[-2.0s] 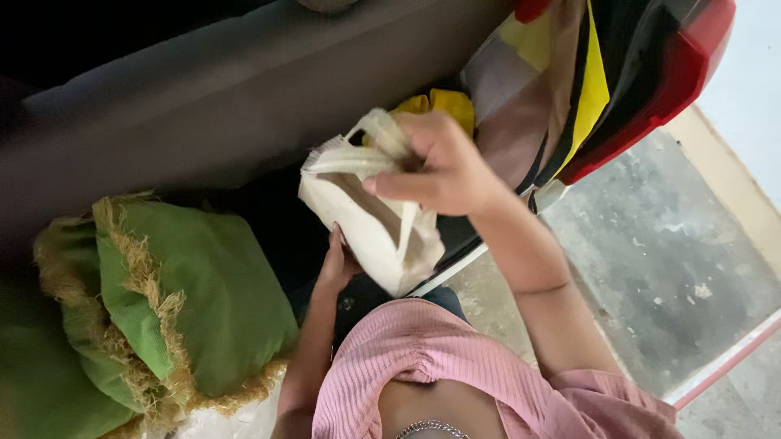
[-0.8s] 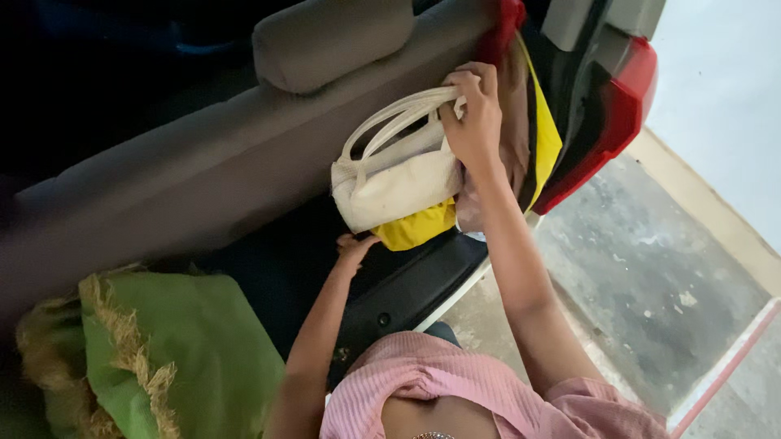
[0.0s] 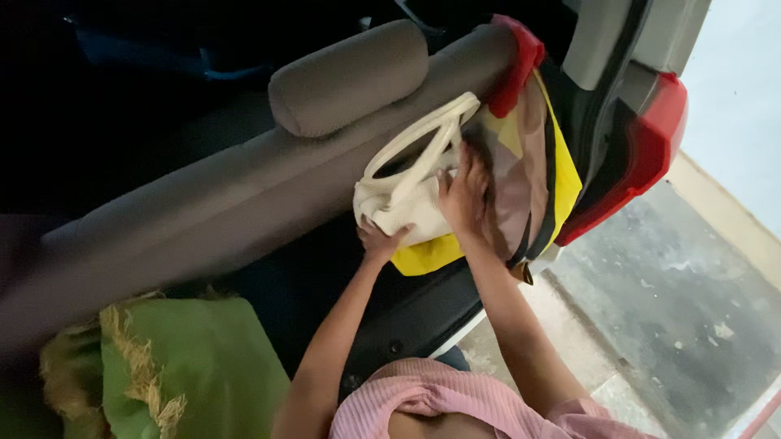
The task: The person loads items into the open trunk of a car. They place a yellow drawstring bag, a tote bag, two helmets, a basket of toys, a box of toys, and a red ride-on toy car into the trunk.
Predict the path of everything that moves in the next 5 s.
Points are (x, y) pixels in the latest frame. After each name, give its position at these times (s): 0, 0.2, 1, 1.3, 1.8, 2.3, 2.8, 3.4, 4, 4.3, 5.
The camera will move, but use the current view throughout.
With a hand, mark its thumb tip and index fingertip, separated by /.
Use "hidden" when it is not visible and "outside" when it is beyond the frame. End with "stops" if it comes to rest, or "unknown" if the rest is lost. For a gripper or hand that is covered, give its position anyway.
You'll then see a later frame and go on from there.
left hand: (411, 222)/(359, 211) (409, 210)/(368, 190) (407, 217)/(363, 196) (404, 221)/(350, 201) (422, 282)/(383, 263) (513, 350)/(495, 307) outside outside outside outside outside
right hand: (444, 170)/(464, 143) (449, 168)/(461, 139) (447, 165)/(467, 136) (451, 200)/(473, 172) (488, 284)/(489, 271) (628, 414)/(627, 398) outside outside outside outside outside

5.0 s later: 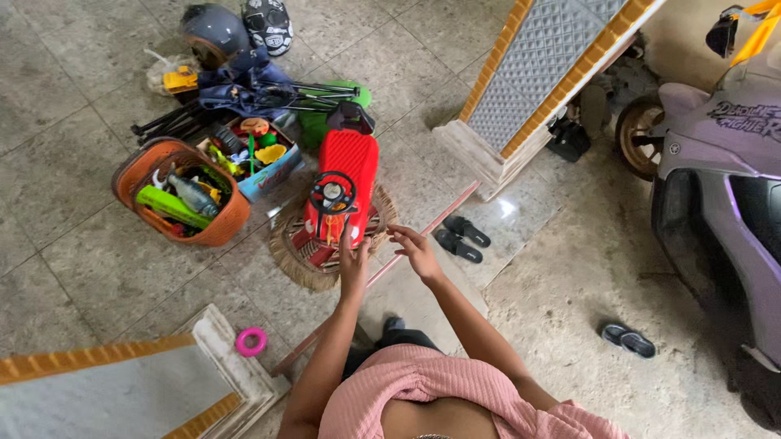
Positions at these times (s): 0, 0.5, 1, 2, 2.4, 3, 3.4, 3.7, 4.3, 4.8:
black helmet with white lettering: (267, 24) (267, 24) (267, 24) (267, 24) (267, 24) (267, 24) (267, 24) (267, 24) (279, 9) outside
left hand: (366, 240)/(350, 226) (379, 156)/(359, 148) (382, 59)/(362, 60) outside outside outside outside outside/(243, 9) (264, 23)/(279, 30) outside
right hand: (400, 234)/(391, 227) (406, 156)/(401, 144) (443, 34)/(435, 35) outside outside outside outside outside outside outside

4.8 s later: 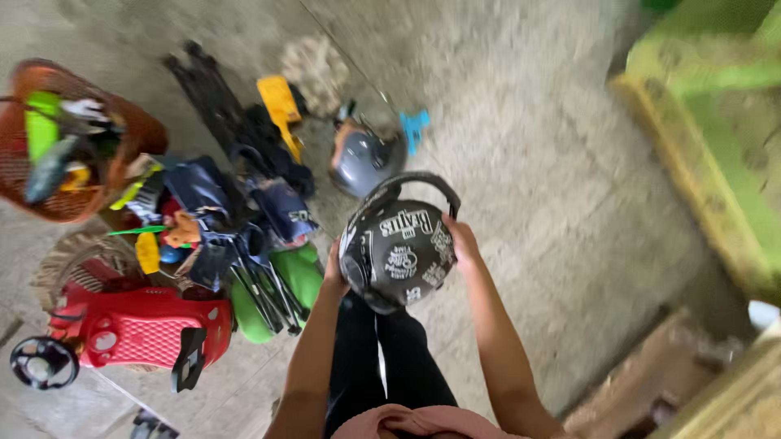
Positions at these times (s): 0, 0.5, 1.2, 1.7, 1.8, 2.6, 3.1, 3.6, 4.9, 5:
black helmet with white lettering: (398, 248) (350, 313) outside outside outside outside outside outside outside outside
left hand: (337, 237)/(358, 231) (266, 369)/(283, 338) outside outside outside outside outside outside outside outside
right hand: (446, 214)/(435, 226) (391, 266)/(365, 273) outside outside outside outside outside outside outside outside

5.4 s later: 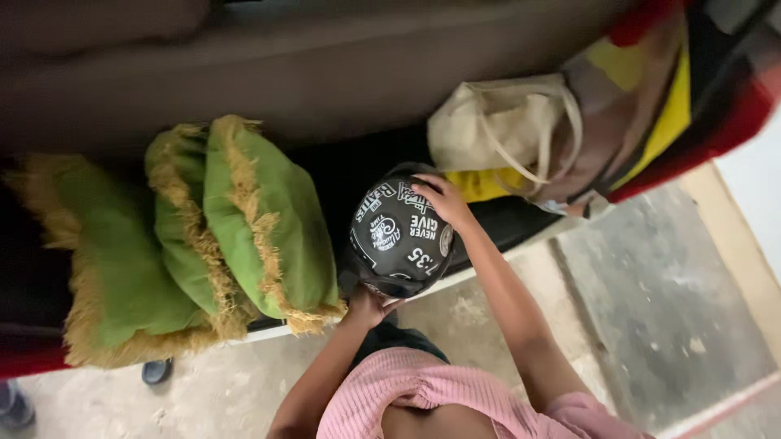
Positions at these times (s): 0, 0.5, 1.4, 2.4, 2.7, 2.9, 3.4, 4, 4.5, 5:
black helmet with white lettering: (402, 234) (383, 212) (155, 209) (155, 203) (149, 207) (148, 207) (145, 208) (150, 190) stops
left hand: (366, 274)/(384, 269) (348, 259)/(366, 255) (72, 353)/(76, 316) (77, 287)/(10, 291) (66, 286)/(4, 288) (64, 301)/(5, 296) (84, 284)/(6, 290) (102, 338)/(33, 349) outside outside
right hand: (415, 187)/(415, 178) (369, 166)/(364, 132) (8, 147)/outside (13, 175)/outside (8, 166)/outside (29, 136)/(28, 131) (21, 169)/(8, 163) (57, 168)/(29, 166) outside/(1, 426) outside

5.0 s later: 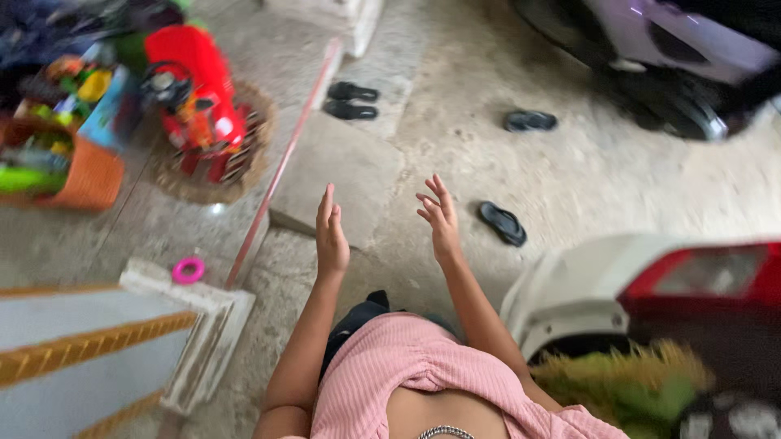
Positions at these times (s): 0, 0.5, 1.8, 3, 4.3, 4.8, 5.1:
left hand: (333, 206)/(330, 183) (234, 160)/(227, 153) outside outside outside outside outside
right hand: (429, 198)/(436, 174) (324, 111)/(318, 97) outside outside outside outside outside

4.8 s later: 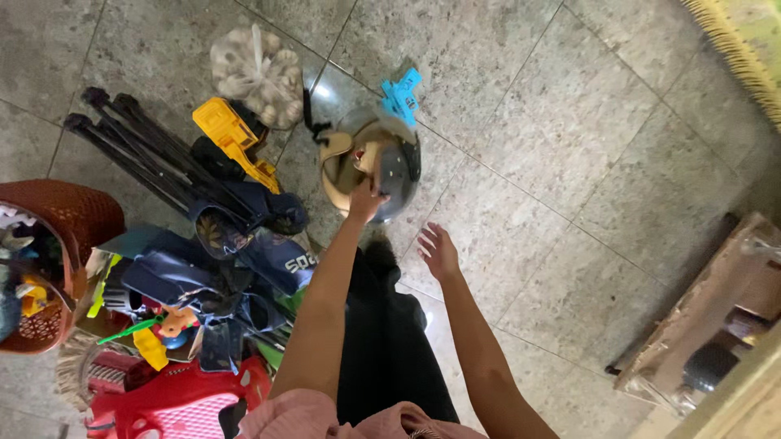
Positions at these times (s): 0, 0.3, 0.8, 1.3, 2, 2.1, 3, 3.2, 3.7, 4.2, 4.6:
glossy gray helmet: (371, 166) (370, 244) (410, 393) outside outside outside outside outside outside outside outside
left hand: (397, 189)/(376, 176) (402, 269)/(371, 237) outside outside outside outside outside outside outside outside outside
right hand: (439, 221)/(425, 216) (455, 262)/(438, 256) (469, 330)/(421, 306) outside outside outside outside outside outside outside outside

